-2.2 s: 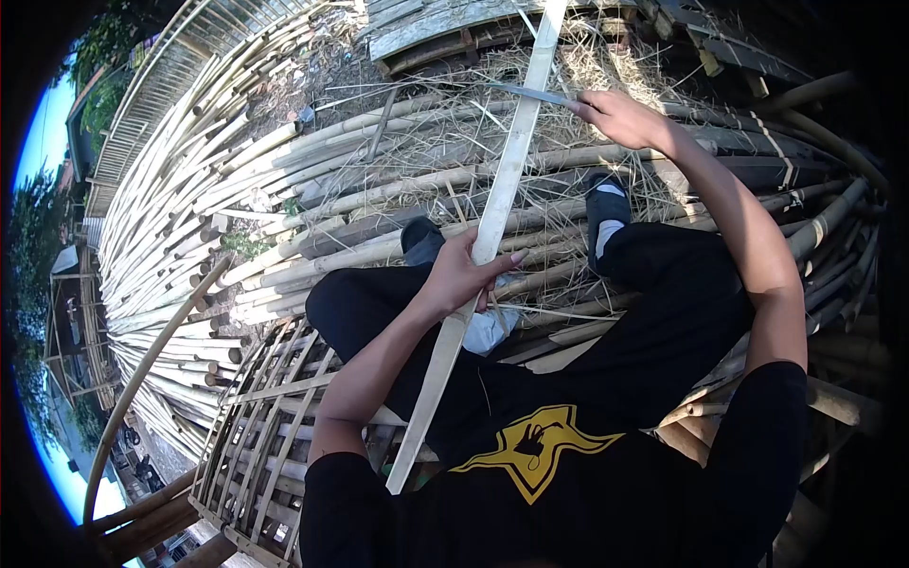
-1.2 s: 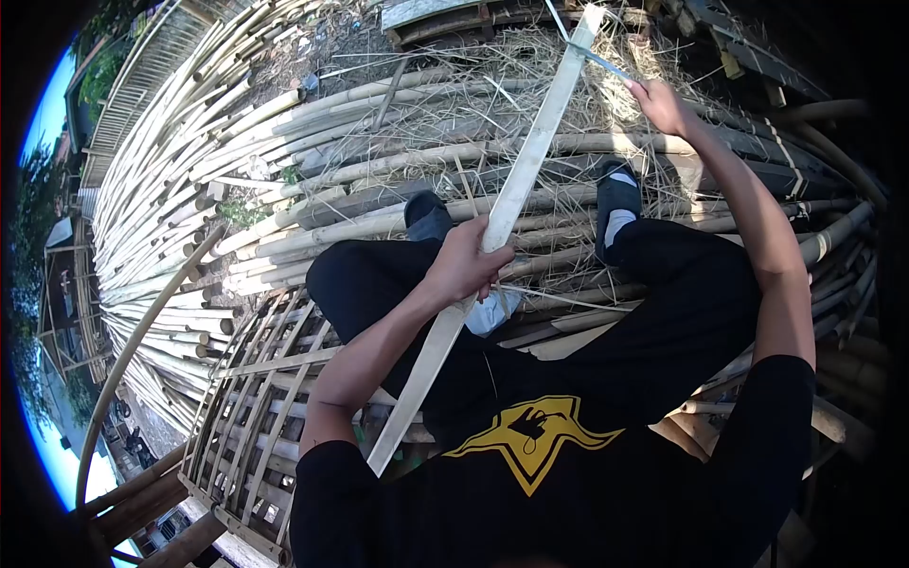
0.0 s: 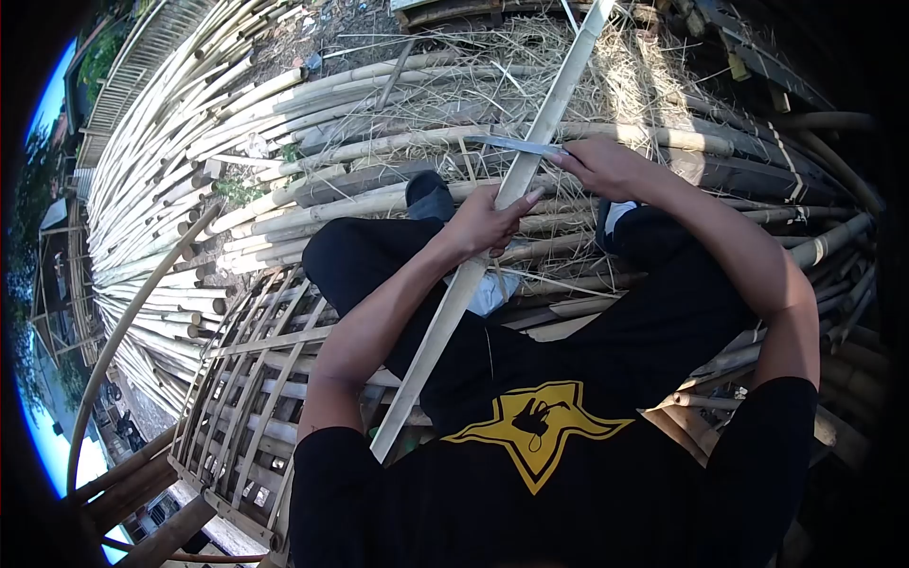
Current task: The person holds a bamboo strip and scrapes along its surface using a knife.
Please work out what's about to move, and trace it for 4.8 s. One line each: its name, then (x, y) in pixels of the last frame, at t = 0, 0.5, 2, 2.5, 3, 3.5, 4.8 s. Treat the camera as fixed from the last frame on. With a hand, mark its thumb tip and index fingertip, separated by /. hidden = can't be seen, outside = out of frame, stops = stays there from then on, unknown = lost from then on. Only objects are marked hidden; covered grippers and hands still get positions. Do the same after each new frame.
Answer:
long split bamboo strip: (506, 203) (496, 221) (510, 213) (525, 216) (504, 218) (504, 215) (488, 202)
knife with dark handle: (540, 149) (521, 177) (590, 98) (641, 78) (587, 119) (608, 80) (529, 162)
left hand: (538, 197)/(523, 216) (542, 199)/(536, 200) (536, 205)/(517, 230) (550, 216)/(528, 237) (531, 226)/(509, 247) (528, 227)/(509, 245) (530, 205)/(513, 223)
right hand: (552, 156)/(580, 170) (541, 180)/(563, 192) (605, 107)/(627, 124) (654, 86)/(675, 100) (588, 122)/(613, 147) (608, 82)/(620, 100) (558, 173)/(576, 180)

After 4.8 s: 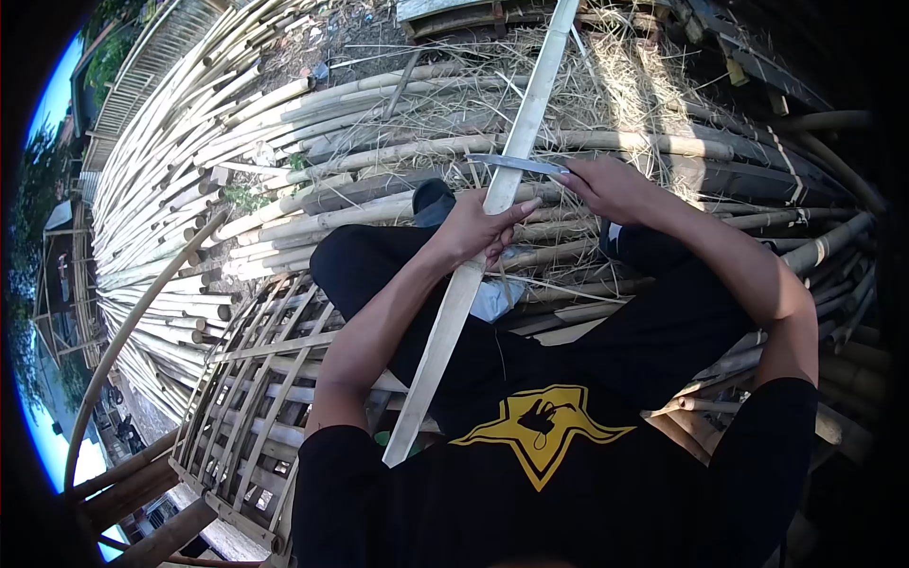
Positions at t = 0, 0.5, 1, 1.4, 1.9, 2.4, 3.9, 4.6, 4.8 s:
long split bamboo strip: (496, 204) (498, 206) (501, 211) (498, 204) (502, 207) (498, 203) (500, 203) (512, 211) (512, 214)
knife with dark handle: (534, 166) (538, 158) (597, 92) (542, 154) (567, 118) (565, 121) (565, 117) (566, 134) (587, 104)
right hand: (563, 176)/(579, 184) (563, 162)/(579, 162) (613, 104)/(633, 124) (558, 159)/(582, 171) (584, 123)/(606, 131) (576, 123)/(604, 145) (574, 145)/(594, 156) (593, 145)/(602, 144) (612, 119)/(621, 122)

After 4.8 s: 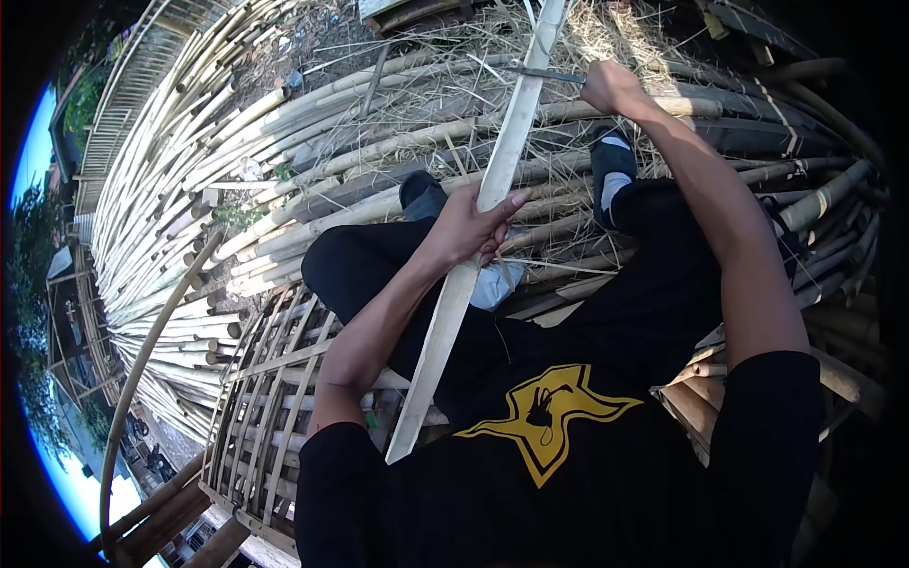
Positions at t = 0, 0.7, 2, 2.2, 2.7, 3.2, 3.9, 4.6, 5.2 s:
knife with dark handle: (560, 75) (574, 56) (618, 46) (580, 54) outside (573, 71) (579, 28) (548, 66) (567, 51)
left hand: (527, 199)/(509, 213) (526, 201)/(510, 215) (536, 220)/(520, 232) (523, 208)/(509, 223) (499, 233)/(489, 243) (506, 201)/(494, 221) (499, 201)/(497, 219) (500, 219)/(487, 236) (500, 213)/(486, 234)
right hand: (588, 88)/(598, 90) (594, 73)/(607, 74) (641, 58)/(652, 56) (582, 78)/(605, 89) (649, 9)/(660, 11) (600, 83)/(610, 83) (600, 40)/(613, 50) (576, 73)/(595, 76) (597, 66)/(607, 65)

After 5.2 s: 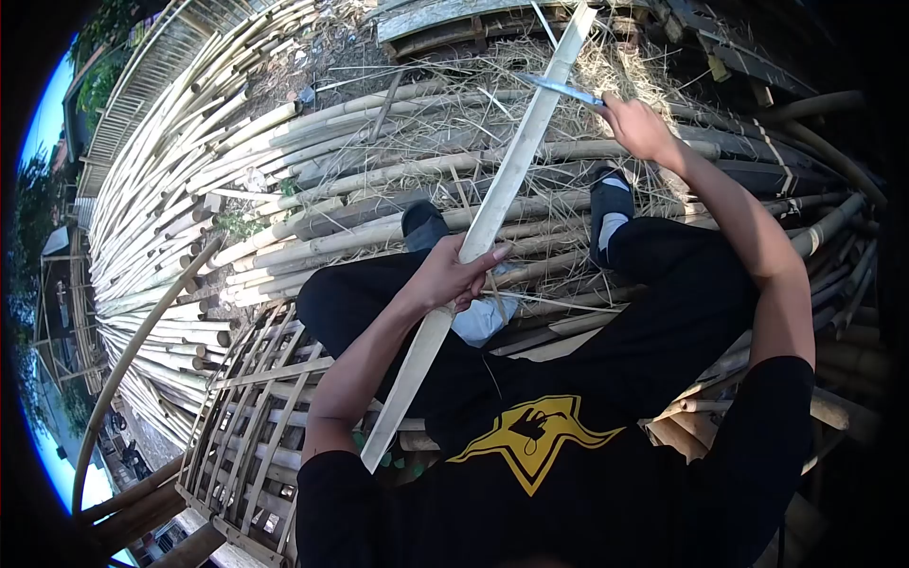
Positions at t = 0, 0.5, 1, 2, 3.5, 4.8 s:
long split bamboo strip: (483, 236) (485, 239) (479, 232) (503, 237) (482, 215) (469, 210)
knife with dark handle: (577, 94) (560, 99) (619, 73) (567, 98) (500, 191) (501, 178)
left hand: (504, 248)/(489, 267) (503, 254)/(495, 261) (513, 235)/(500, 241) (524, 254)/(519, 255) (519, 222)/(499, 228) (502, 216)/(483, 220)
right hand: (603, 110)/(613, 109) (592, 106)/(605, 107) (608, 84)/(623, 107) (544, 111)/(553, 129) (526, 208)/(541, 203) (526, 189)/(545, 191)

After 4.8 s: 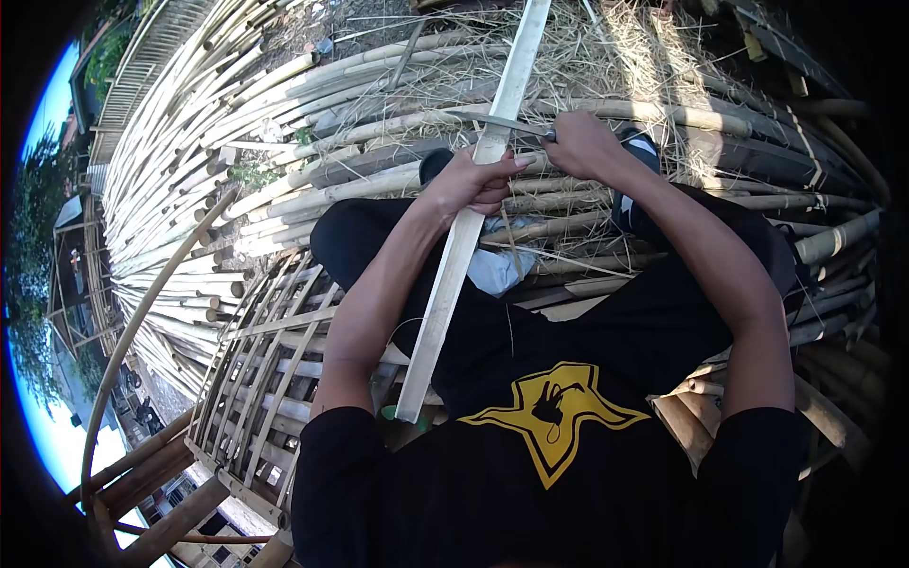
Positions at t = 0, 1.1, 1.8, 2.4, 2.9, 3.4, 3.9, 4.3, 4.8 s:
long split bamboo strip: (487, 156) (473, 163) (496, 176) (487, 169) (506, 190) (534, 180) (520, 191) stops
knife with dark handle: (523, 126) (568, 69) (548, 95) (511, 136) (622, 69) (684, 39) (656, 70) (602, 97) (606, 92)
left hand: (522, 164)/(502, 167) (509, 174)/(489, 173) (528, 201)/(513, 189) (514, 183)/(502, 186) (511, 214)/(503, 210) (525, 228)/(517, 223) (507, 244)/(496, 238) stops
right hand: (549, 140)/(569, 143) (586, 93)/(601, 102) (578, 112)/(588, 114) (541, 151)/(553, 149) (645, 83)/(655, 85) (713, 57)/(713, 57) (658, 94)/(666, 105) (620, 118)/(634, 117) (630, 103)/(636, 103)

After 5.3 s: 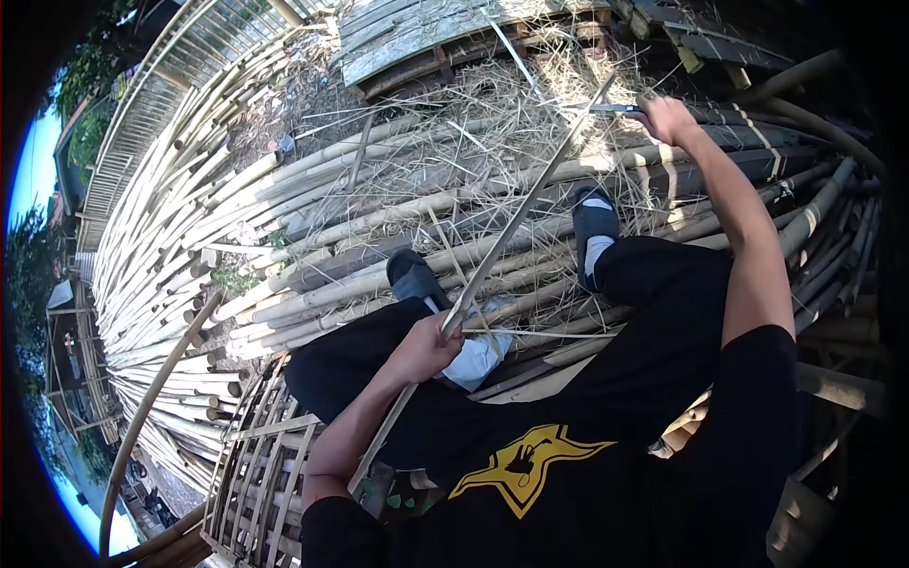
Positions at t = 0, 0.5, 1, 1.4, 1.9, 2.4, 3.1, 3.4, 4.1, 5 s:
long split bamboo strip: (479, 278) (480, 274) (503, 280) (441, 294) (469, 288) (477, 283) (474, 280) (465, 280) (484, 303) (497, 294)
knife with dark handle: (614, 108) (628, 84) (697, 89) (655, 64) (517, 231) (513, 241) (495, 237) (502, 191) (630, 105) (676, 45)
left hand: (463, 342)/(453, 340) (459, 354)/(446, 351) (431, 410)/(423, 407) (472, 316)/(453, 316) (500, 300)/(482, 306) (504, 295)/(486, 304) (494, 301)/(481, 298) (492, 301)/(475, 299) (495, 349)/(476, 343) (489, 360)/(468, 360)
right hand: (631, 112)/(644, 111) (634, 100)/(650, 117) (703, 99)/(711, 112) (660, 78)/(670, 81) (534, 242)/(551, 233) (513, 258)/(539, 252) (525, 243)/(537, 236) (531, 203)/(542, 195) (652, 122)/(658, 119) (681, 60)/(691, 64)

